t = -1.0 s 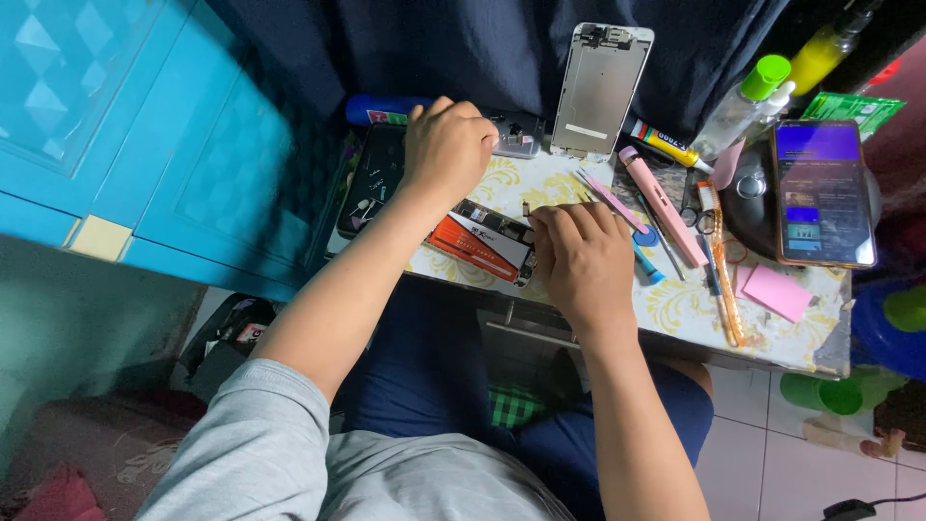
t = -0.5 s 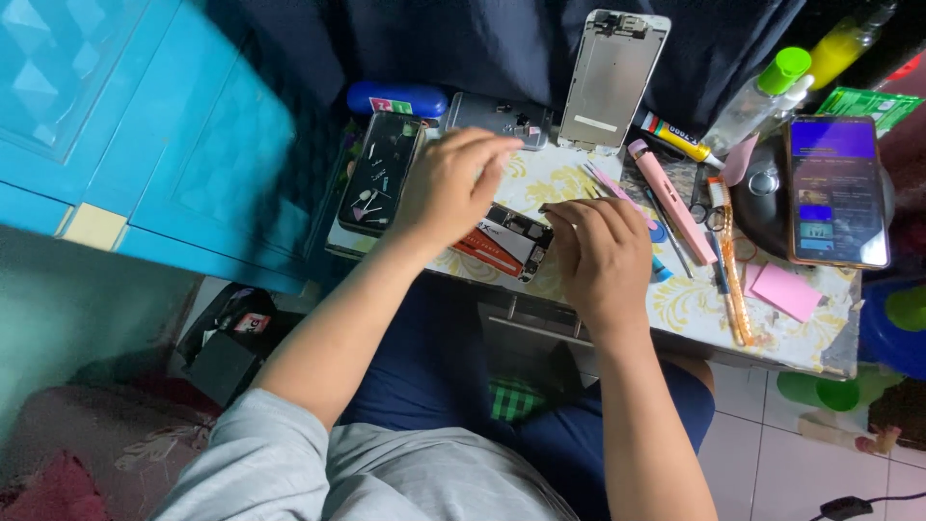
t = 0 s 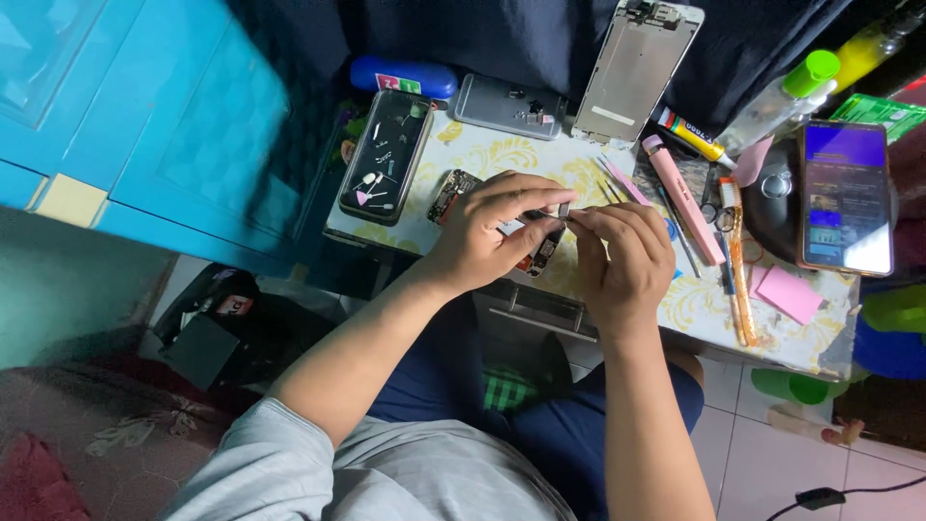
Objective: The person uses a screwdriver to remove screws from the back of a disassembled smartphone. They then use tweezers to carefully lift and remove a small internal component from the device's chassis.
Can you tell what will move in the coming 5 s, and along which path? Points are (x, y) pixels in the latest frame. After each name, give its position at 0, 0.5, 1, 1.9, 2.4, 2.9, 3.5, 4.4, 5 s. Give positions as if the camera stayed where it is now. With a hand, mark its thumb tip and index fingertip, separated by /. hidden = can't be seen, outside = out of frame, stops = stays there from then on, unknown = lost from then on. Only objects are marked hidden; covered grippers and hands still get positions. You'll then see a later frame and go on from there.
small metal phone component: (563, 211) (563, 221) (561, 225) (560, 227) (563, 232) (549, 262) (539, 305) stops
left hand: (558, 221)/(574, 195) (556, 224)/(565, 214) (550, 225)/(562, 221) (548, 223)/(557, 222) (551, 235)/(561, 232) (539, 272)/(548, 262) (527, 293)/(536, 298) stops
right hand: (574, 214)/(577, 217) (572, 217)/(574, 222) (574, 221)/(578, 224) (568, 226)/(571, 224) (567, 233)/(572, 234) (554, 276)/(560, 273) (539, 307)/(552, 307) (555, 319)/(562, 319) (556, 316)/(564, 320)

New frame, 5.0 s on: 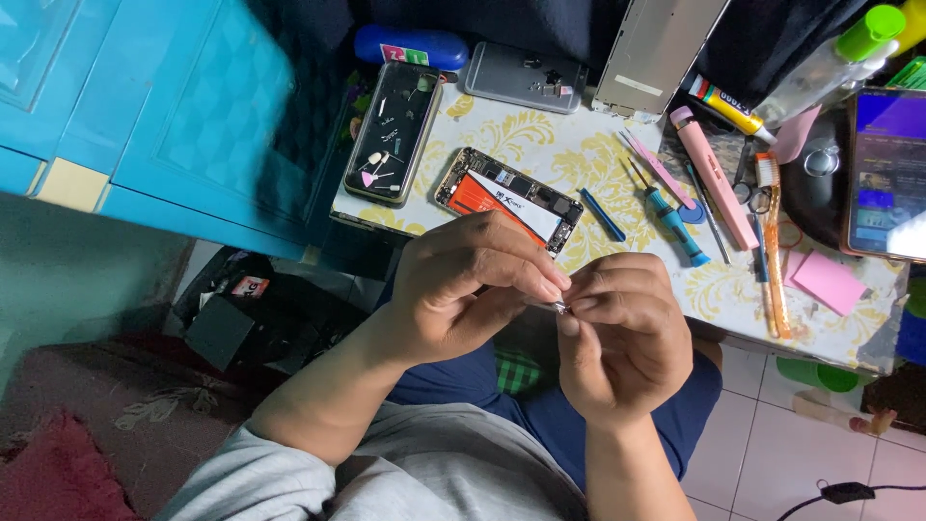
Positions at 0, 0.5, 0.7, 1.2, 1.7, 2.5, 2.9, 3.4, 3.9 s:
left hand: (540, 292)/(551, 295) (542, 272)/(557, 283) (548, 278)/(563, 287) (547, 282)/(563, 292) (543, 296)/(556, 303) (541, 305)/(556, 309) (549, 304)/(561, 304) (551, 297)/(556, 293) (551, 307)/(557, 297)
right hand: (572, 311)/(581, 315) (564, 298)/(578, 301) (571, 307)/(576, 306) (567, 306)/(579, 309) (566, 313)/(586, 316) (568, 319)/(593, 320) (570, 319)/(594, 318) (564, 293)/(567, 314) (576, 300)/(585, 305)

